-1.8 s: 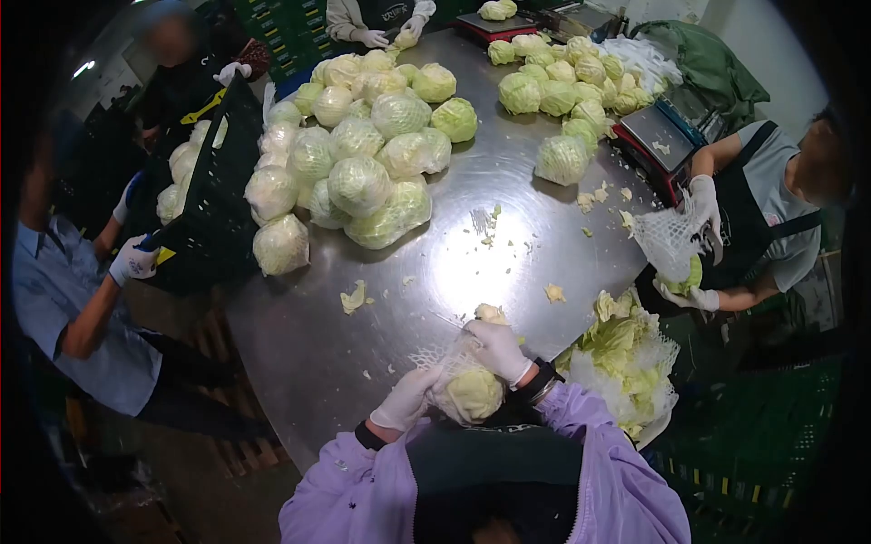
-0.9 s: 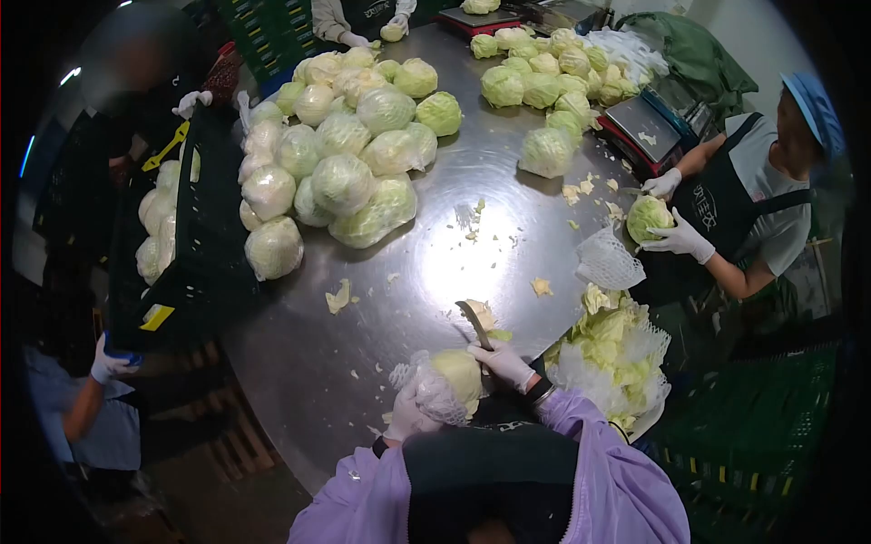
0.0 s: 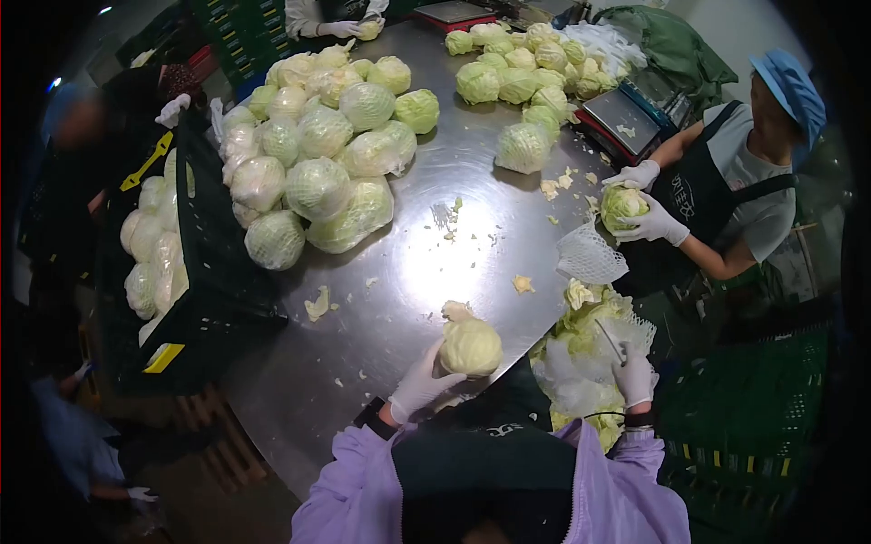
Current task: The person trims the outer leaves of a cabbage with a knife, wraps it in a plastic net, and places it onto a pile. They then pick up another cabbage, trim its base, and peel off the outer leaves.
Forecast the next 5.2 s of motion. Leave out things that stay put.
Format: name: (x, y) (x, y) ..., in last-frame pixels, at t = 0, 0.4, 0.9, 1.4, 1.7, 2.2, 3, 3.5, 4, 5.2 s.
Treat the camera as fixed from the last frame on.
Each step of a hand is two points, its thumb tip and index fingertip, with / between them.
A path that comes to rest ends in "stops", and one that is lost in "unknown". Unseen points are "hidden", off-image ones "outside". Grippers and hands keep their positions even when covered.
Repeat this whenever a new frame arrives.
pale yellow cabbage: (471, 348) (468, 341) (478, 347) (451, 341) (445, 340) (430, 349) (467, 360) (454, 371) (446, 378) (456, 377)
curved knife: (614, 345) (500, 333) (540, 325) (514, 353) (505, 356) (571, 318) (527, 337) (490, 344) (489, 349) (546, 315)
white foam net with plastic wrap: (588, 364) (626, 397) stops
left hand: (465, 380)/(450, 337) (460, 368)/(443, 330) (432, 358)/(397, 298) (413, 354)/(441, 323) (435, 363)/(413, 320) (469, 364)/(459, 326) (416, 346)/(447, 333) (436, 378)/(435, 330) (442, 387)/(425, 332) (428, 361)/(451, 342)
right hand: (617, 358)/(624, 343) (492, 341)/(481, 334) (502, 384)/(509, 302) (483, 371)/(495, 333) (477, 370)/(488, 354) (552, 345)/(547, 344) (494, 393)/(493, 324) (478, 395)/(486, 335) (484, 384)/(478, 349) (521, 326)/(520, 314)

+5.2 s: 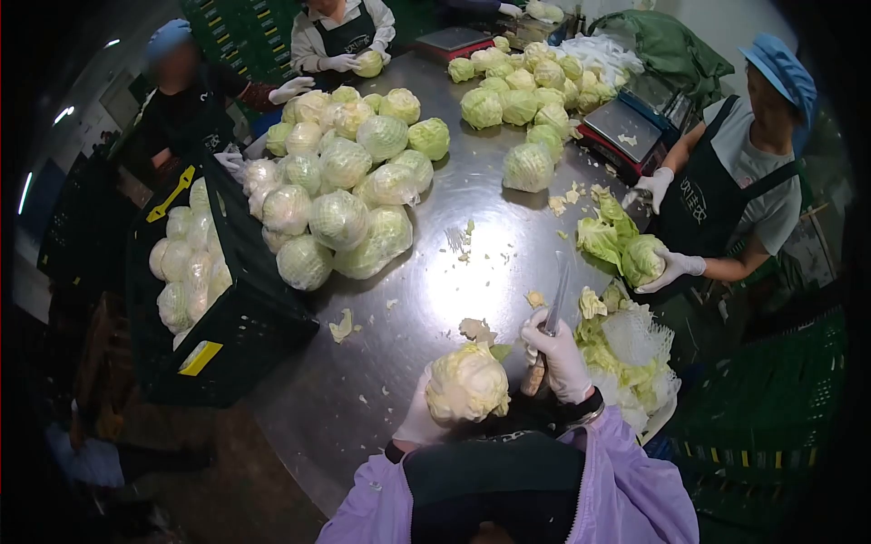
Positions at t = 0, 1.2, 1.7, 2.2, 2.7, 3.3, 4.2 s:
pale yellow cabbage: (467, 384) (506, 221) (464, 189) stops
curved knife: (550, 324) (534, 265) (468, 256) (444, 264) (415, 274) (513, 313) (481, 373)
light green cabbage: (339, 219) (339, 219) (339, 219) (336, 217) (393, 308) (417, 356) (446, 373)
clear plastic wrap with foam net: (339, 219) (339, 219) (339, 219) (336, 217) (393, 308) (417, 356) (446, 373)
left hand: (442, 371)/(464, 353) (392, 346)/(404, 343) (336, 293)/(335, 288) (326, 236)/(316, 233) (376, 318)/(365, 290) (420, 365)/(394, 333) (463, 392)/(419, 356)
right hand: (527, 335)/(526, 324) (536, 245)/(520, 241) (454, 257)/(449, 257) (344, 211)/(358, 195) (410, 308)/(397, 271) (497, 323)/(499, 329) (486, 392)/(480, 364)

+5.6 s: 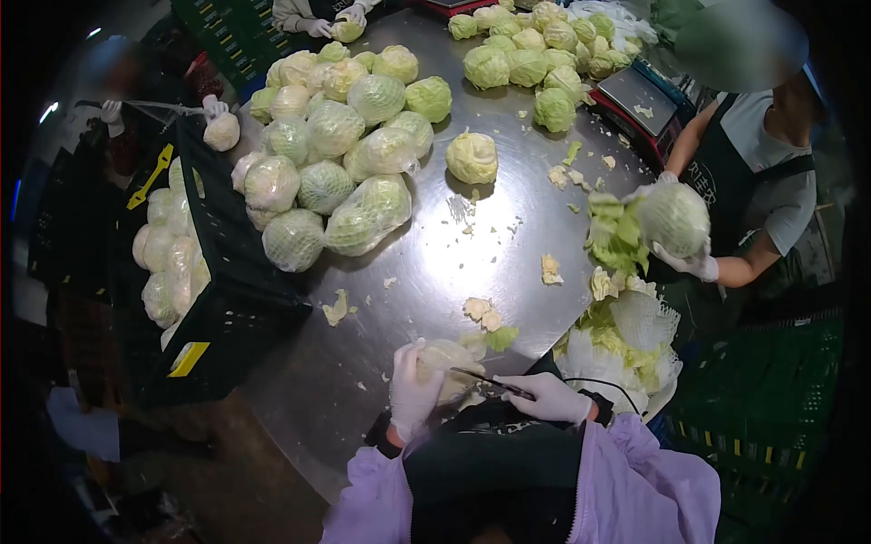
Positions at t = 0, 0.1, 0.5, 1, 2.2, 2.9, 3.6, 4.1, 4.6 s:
curved knife: (498, 384) (508, 371) (445, 348) (501, 303) (450, 341) (620, 333) (482, 313) (443, 350) (510, 309)
light green cabbage: (446, 371) (446, 372) (449, 391) (478, 389) (447, 381) (448, 361) (417, 349) (426, 360) (403, 348)
clear plastic wrap with foam net: (446, 371) (446, 373) (447, 388) (452, 387) (445, 385) (609, 367) (616, 352) stops
left hand: (438, 369)/(422, 344) (436, 363)/(424, 345) (429, 366)/(428, 368) (406, 369)/(438, 365) (411, 359)/(444, 355) (460, 384)/(420, 337) (422, 356)/(426, 327) (385, 362)/(418, 337) (419, 362)/(421, 331)
right hand: (511, 395)/(497, 371) (513, 402)/(503, 376) (451, 375)/(464, 358) (487, 336)/(482, 327) (457, 391)/(441, 354) (603, 350)/(616, 326) (467, 359)/(472, 330) (459, 357)/(463, 340) (492, 338)/(488, 317)

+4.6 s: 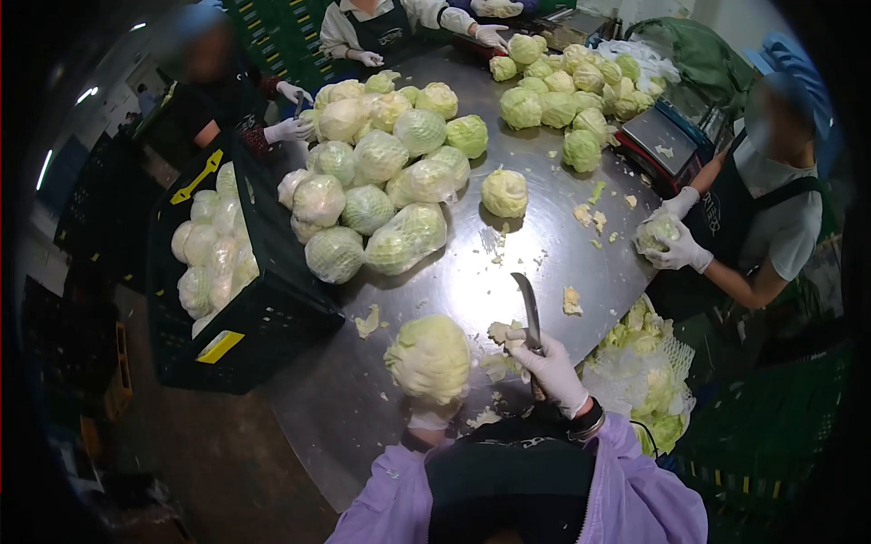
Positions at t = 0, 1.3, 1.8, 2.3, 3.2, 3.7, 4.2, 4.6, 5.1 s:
curved knife: (532, 326) (500, 367) (478, 343) (476, 333) (471, 353) (498, 321) (517, 322) (510, 316) (627, 335)
light green cabbage: (430, 359) (465, 366) (465, 360) (473, 350) (463, 367) (471, 356) (442, 364) (415, 355) (429, 342)
bunch of outer cabbage leaves: hidden hidden hidden hidden (480, 324) (480, 324) (484, 342) (475, 341) (611, 368)
left hand: (444, 372)/(448, 345) (471, 380)/(443, 348) (484, 378)/(451, 341) (491, 368)/(462, 334) (483, 385)/(444, 354) (486, 372)/(451, 345) (448, 385)/(426, 348) (418, 364)/(389, 338) (391, 334)/(430, 320)
right hand: (514, 352)/(511, 334) (493, 383)/(487, 369) (488, 363)/(491, 333) (490, 346)/(492, 332) (483, 363)/(492, 335) (499, 345)/(500, 330) (509, 342)/(507, 335) (506, 333)/(507, 329) (610, 347)/(616, 333)

